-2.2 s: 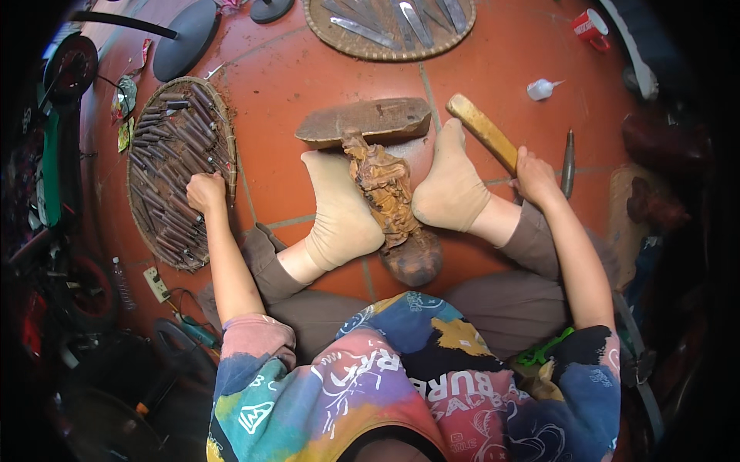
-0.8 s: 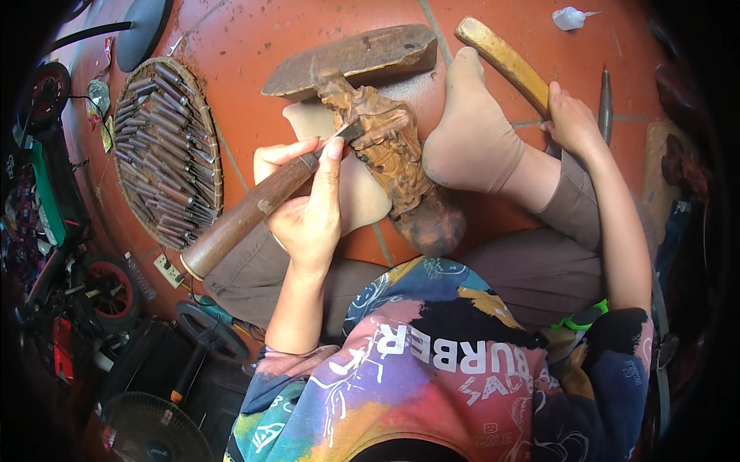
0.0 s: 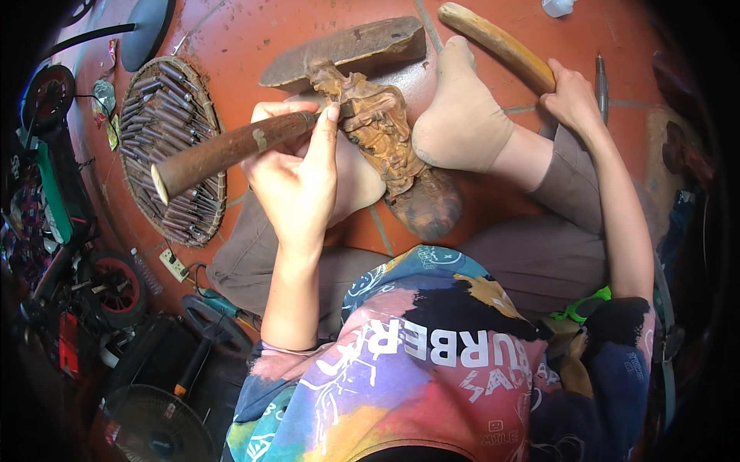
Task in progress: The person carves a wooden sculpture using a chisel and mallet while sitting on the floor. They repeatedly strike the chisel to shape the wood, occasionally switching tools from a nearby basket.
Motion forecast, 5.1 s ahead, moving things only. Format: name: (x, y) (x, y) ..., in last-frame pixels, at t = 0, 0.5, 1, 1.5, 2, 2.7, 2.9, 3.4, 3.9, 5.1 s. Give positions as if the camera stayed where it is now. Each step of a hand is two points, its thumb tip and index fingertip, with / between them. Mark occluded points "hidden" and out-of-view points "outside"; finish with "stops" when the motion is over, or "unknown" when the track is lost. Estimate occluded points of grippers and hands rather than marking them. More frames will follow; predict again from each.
long wooden mallet: (511, 52) outside hidden hidden outside (662, 120) (601, 156) (566, 163) (564, 160) (446, 164)
wide chisel with wooden handle: (257, 139) (263, 115) (281, 93) (271, 89) (290, 94) (150, 211) (177, 210) (240, 151) (281, 183) hidden
left hand: (331, 112)/(313, 115) (328, 103)/(314, 103) (345, 93)/(328, 93) (334, 96)/(318, 96) (338, 95)/(326, 99) (174, 195)/(167, 191) (196, 186)/(183, 179) (291, 140)/(259, 134) (332, 133)/(291, 145) (323, 126)/(303, 108)

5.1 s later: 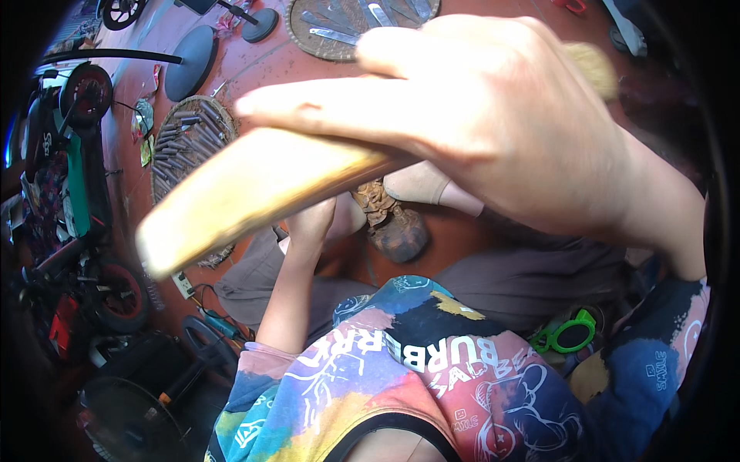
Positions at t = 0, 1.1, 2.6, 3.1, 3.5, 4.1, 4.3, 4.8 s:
long wooden mallet: (341, 156) (512, 221) (510, 214) (512, 213) (510, 204) (510, 213) stops
carved wooden figure: (379, 206) (379, 206) (375, 187) (371, 184) (370, 188) (376, 180) stops
left hand: (326, 170)/(313, 155) (233, 216)/(235, 218) (383, 167)/(347, 142) (380, 180)/(364, 143) (380, 187)/(346, 153) (385, 164)/(354, 133) (387, 159)/(355, 133) (386, 165)/(340, 132)
right hand: (424, 145)/(348, 69) (494, 242)/(499, 221) (490, 247)/(493, 225) (491, 253)/(495, 230) (502, 232)/(495, 233) (500, 223)/(495, 226) (498, 223)/(491, 225) (515, 216)/(496, 225)

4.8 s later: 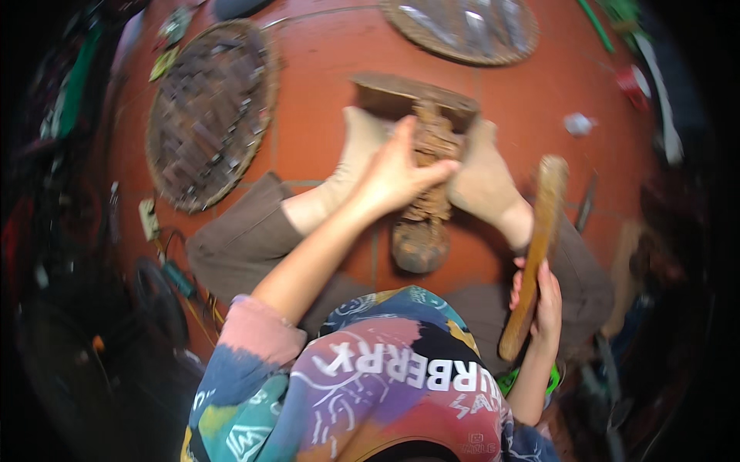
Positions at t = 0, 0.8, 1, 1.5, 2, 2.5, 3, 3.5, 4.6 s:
long wooden mallet: (536, 254) (548, 254) (551, 258) (545, 260) (654, 275) (598, 257) (605, 246) (607, 233) (613, 210)
narrow chisel with dark handle: hidden hidden hidden hidden (194, 135) (524, 240) (529, 204) (523, 183) (529, 165)
left hand: (447, 169)/(405, 116) (171, 167)/(175, 167) (198, 143)/(204, 147) (222, 120)/(220, 128) (215, 134)/(205, 148) (546, 273)/(552, 250) (560, 233)/(568, 205) (556, 204)/(553, 188) (562, 178)/(555, 165)
right hand: (543, 260)/(519, 263) (542, 261)/(530, 261) (544, 263)/(533, 261) (540, 263)/(528, 265) (608, 225)/(624, 216) (571, 211)/(585, 214) (564, 200)/(580, 199) (560, 197)/(577, 193) (564, 186)/(575, 181)

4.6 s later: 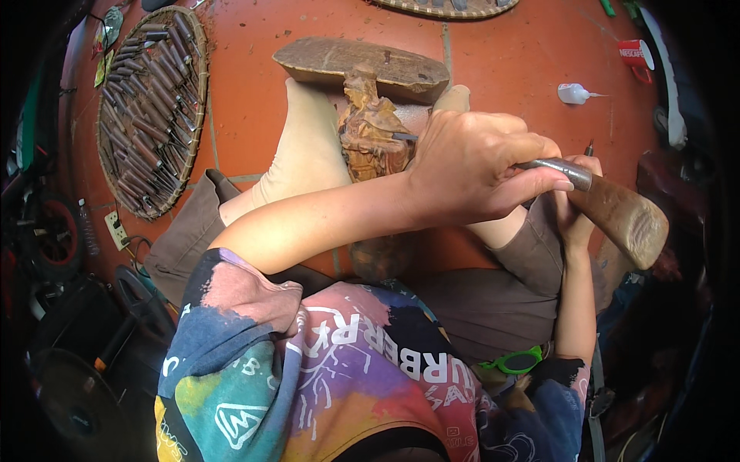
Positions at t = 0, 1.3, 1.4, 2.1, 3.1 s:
long wooden mallet: (610, 208) (579, 225) (576, 228) (575, 255) (600, 249)
narrow chisel with dark handle: (509, 162) (372, 135) (370, 134) (482, 215) (501, 203)
carved wooden figure: (376, 164) (379, 185) (376, 184) (375, 164) (375, 164)
left hand: (554, 183)/(545, 163) (408, 148)/(354, 104) (408, 149)/(354, 106) (527, 277)/(535, 246) (548, 260)/(509, 221)
right hand: (552, 171)/(567, 166) (553, 179)/(570, 182) (551, 180)/(568, 183) (546, 193)/(563, 200) (552, 191)/(567, 188)

